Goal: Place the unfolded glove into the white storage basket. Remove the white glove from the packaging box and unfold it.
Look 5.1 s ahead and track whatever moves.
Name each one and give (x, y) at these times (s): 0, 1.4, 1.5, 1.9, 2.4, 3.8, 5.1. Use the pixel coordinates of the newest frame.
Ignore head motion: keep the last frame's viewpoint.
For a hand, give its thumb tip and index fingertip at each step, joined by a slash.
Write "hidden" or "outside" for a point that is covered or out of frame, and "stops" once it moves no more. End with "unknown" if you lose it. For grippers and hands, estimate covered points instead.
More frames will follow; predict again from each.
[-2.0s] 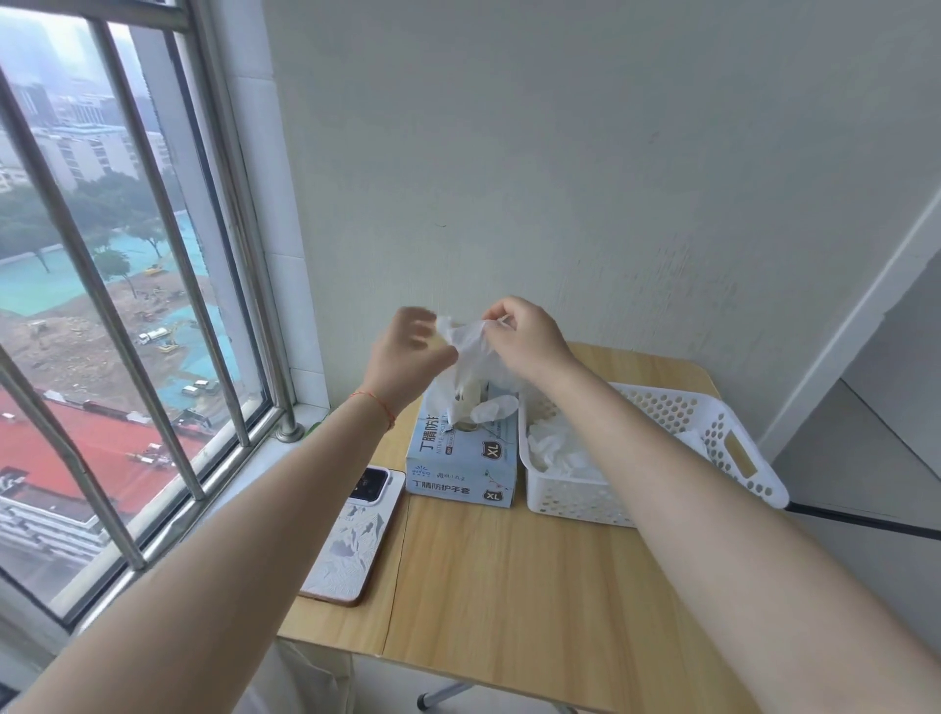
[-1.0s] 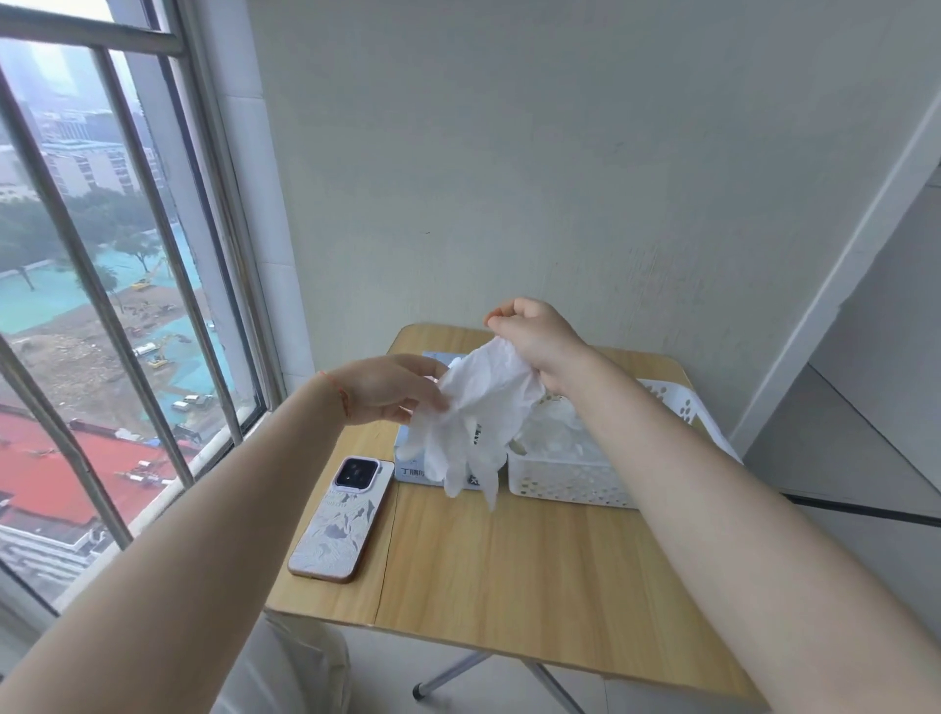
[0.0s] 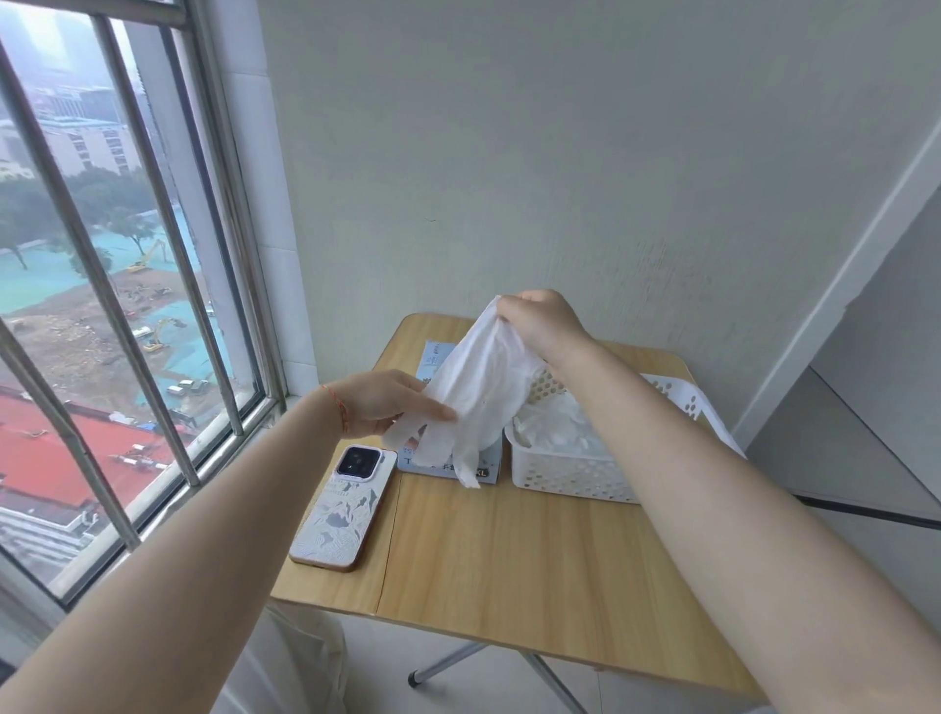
white disposable glove: (475, 390) (607, 429) (608, 428) (618, 431) (581, 428) stops
left hand: (454, 416)/(449, 425) (570, 407)/(583, 393) (547, 400)/(563, 390) (604, 412)/(599, 392) (554, 410)/(577, 383) (463, 398)/(443, 348) (456, 371)/(457, 352)
right hand: (505, 313)/(526, 314) (687, 415)/(681, 379) (686, 416)/(679, 380) (686, 417)/(677, 383) (677, 403)/(658, 393) (479, 377)/(482, 381) (484, 366)/(478, 365)

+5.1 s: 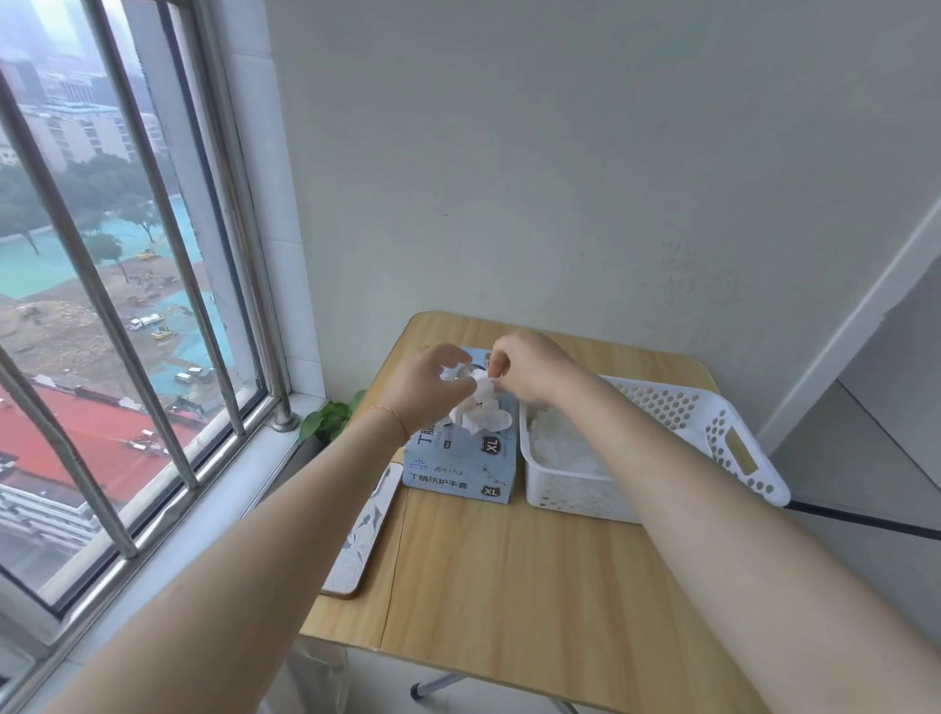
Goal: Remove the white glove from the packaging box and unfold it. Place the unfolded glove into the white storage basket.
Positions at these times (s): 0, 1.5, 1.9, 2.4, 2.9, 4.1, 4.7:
white disposable glove: (476, 397) (478, 363) (458, 363) (456, 363) (492, 377) (519, 414) (609, 444)
left hand: (470, 380)/(470, 360) (457, 325)/(454, 338) (437, 333)/(437, 341) (428, 308)/(439, 280) (505, 325)/(502, 321) (516, 373)/(511, 383) (618, 406)/(608, 397)
right hand: (499, 375)/(492, 374) (515, 299)/(503, 301) (472, 328)/(485, 355) (502, 334)/(497, 326) (532, 284)/(530, 287) (609, 389)/(603, 378) (707, 412)/(705, 406)

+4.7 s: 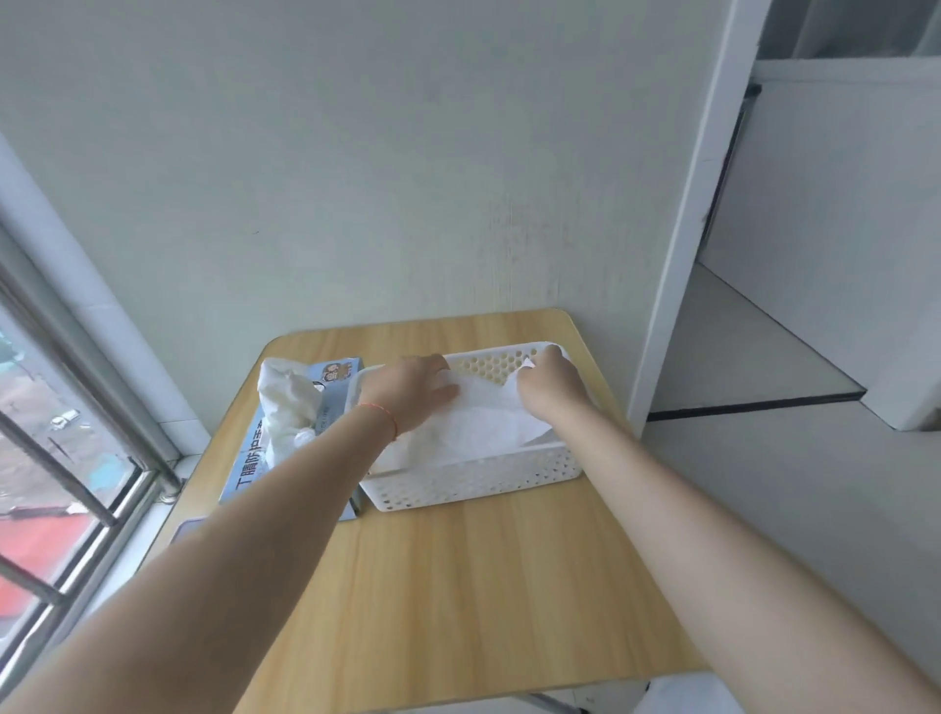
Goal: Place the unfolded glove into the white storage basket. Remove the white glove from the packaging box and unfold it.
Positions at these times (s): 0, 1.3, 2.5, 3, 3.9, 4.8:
white disposable glove: (470, 420) (435, 430) stops
white disposable glove: (288, 400) hidden (264, 387) (244, 389) (216, 392) (265, 441)
left hand: (451, 383)/(444, 376) (329, 348)/(338, 344) (232, 362)/(246, 365) (191, 377)/(200, 391) (172, 372)/(161, 380) (267, 412)/(277, 403)
right hand: (533, 364)/(538, 358) (398, 369)/(398, 373) (294, 304)/(288, 312) (305, 367)/(306, 348) (268, 367)/(265, 366) (258, 306)/(284, 333)

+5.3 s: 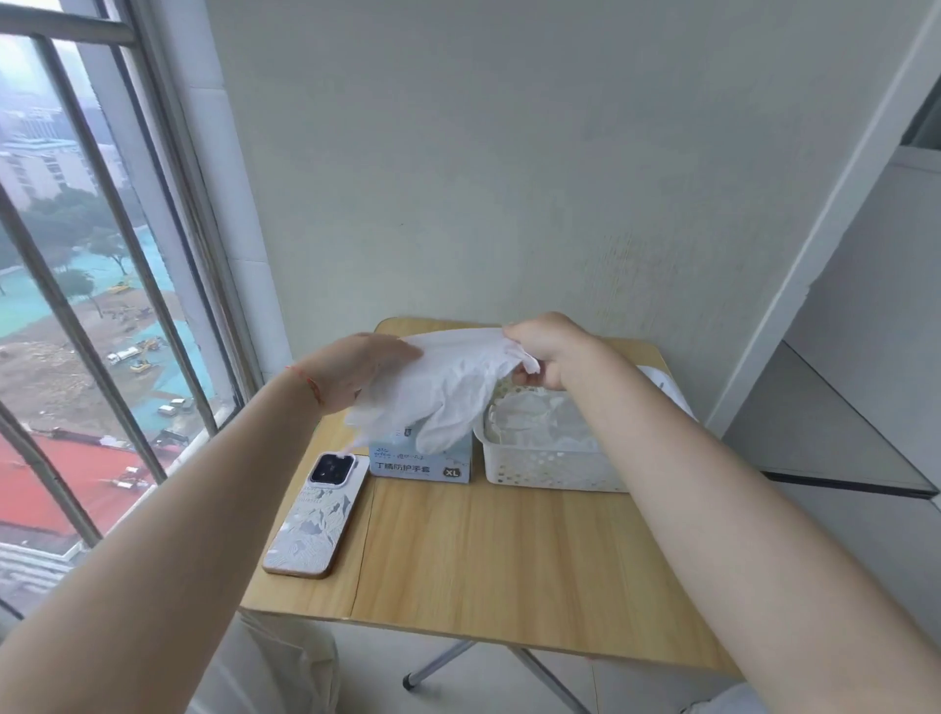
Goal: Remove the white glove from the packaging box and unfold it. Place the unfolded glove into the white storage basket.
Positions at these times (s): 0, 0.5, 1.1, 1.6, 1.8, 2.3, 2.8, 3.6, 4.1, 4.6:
white disposable glove: (441, 386) (543, 409) (582, 417) stops
white disposable glove: (413, 385) (413, 385) (413, 385) (413, 385) (413, 385) (413, 385) (400, 387) (421, 370) (422, 394) (433, 389)
left hand: (426, 359)/(423, 364) (526, 375)/(519, 382) (548, 369)/(555, 370) (524, 391)/(511, 391) (583, 436)/(561, 405) (456, 347)/(458, 350) (374, 391)/(382, 381) (381, 335)/(385, 335) (396, 357)/(405, 346) (405, 340)/(400, 342)
right hand: (510, 339)/(509, 344) (612, 383)/(616, 386) (651, 403)/(645, 357) (665, 414)/(648, 383) (665, 412)/(653, 377) (519, 356)/(515, 366) (432, 371)/(427, 377) (463, 339)/(463, 343) (424, 360)/(422, 360) (444, 351)/(464, 321)

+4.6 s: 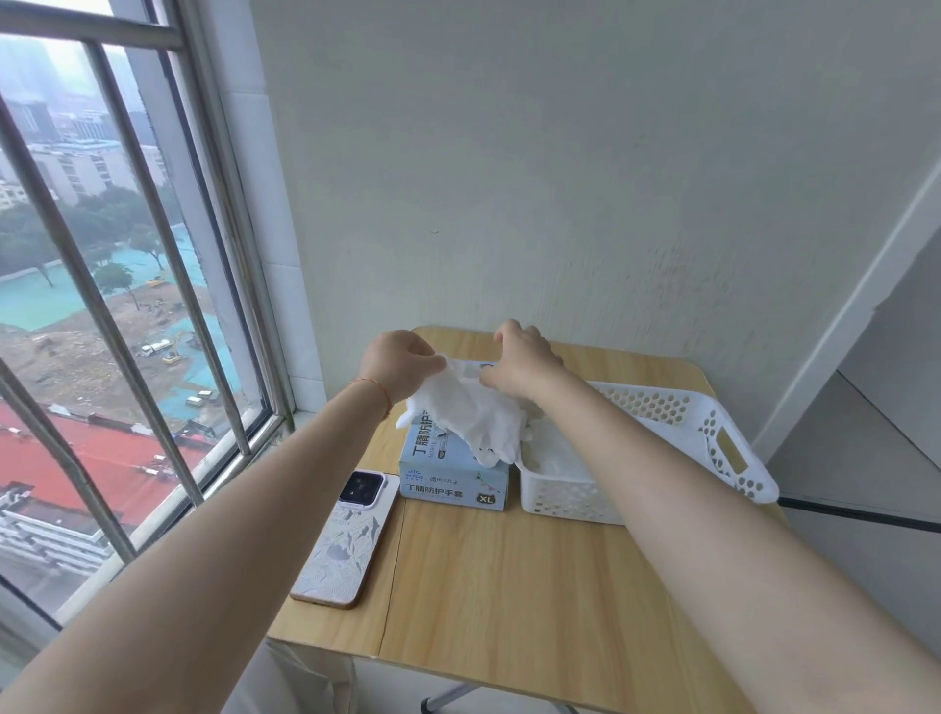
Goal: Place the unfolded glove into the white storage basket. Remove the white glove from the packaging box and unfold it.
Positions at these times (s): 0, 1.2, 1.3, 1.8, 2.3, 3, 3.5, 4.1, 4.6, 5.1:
white disposable glove: (470, 411) (497, 429) (499, 418) (569, 425) (643, 444) (683, 455) (647, 453) stops
white disposable glove: hidden hidden hidden hidden hidden (577, 426) (577, 426) (577, 426) (458, 413) (466, 395)
left hand: (441, 356)/(436, 358) (463, 428)/(457, 435) (455, 408)/(462, 421) (546, 399)/(534, 400) (568, 414)/(556, 413) (611, 476)/(595, 470) (614, 433)/(589, 422) (549, 377)/(550, 380) (413, 393)/(410, 400) (448, 322)/(452, 333)
right hand: (481, 370)/(502, 337) (524, 325)/(544, 335) (529, 336)/(533, 342) (619, 409)/(603, 400) (689, 414)/(679, 406) (703, 447)/(697, 401) (706, 442)/(703, 401) (594, 391)/(598, 402) (466, 405)/(467, 414) (464, 356)/(467, 362)

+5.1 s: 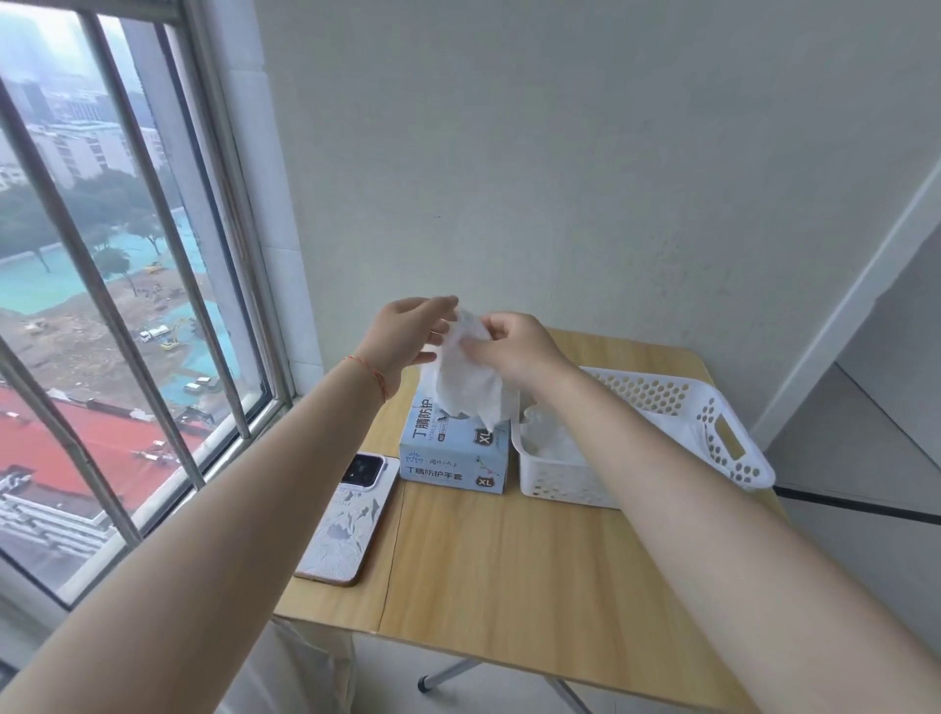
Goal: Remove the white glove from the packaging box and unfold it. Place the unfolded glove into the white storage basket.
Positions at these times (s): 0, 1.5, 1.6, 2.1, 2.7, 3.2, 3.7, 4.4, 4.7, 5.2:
white disposable glove: (469, 374) (481, 426) (491, 419) (490, 398) (616, 421) (650, 441) (632, 435) stops
left hand: (449, 305)/(454, 317) (494, 390)/(468, 394) (496, 401)/(473, 402) (458, 355)/(479, 362) (590, 382)/(577, 386) (634, 422)/(622, 399) (599, 411)/(585, 385) (438, 398)/(438, 376) (435, 400)/(436, 377) (473, 412)/(438, 381)
right hand: (465, 339)/(468, 346) (524, 314)/(534, 324) (532, 311)/(545, 318) (554, 354)/(545, 345) (669, 384)/(672, 397) (704, 427)/(688, 391) (682, 404)/(665, 377) (476, 376)/(474, 369) (480, 376)/(474, 370) (457, 394)/(476, 403)

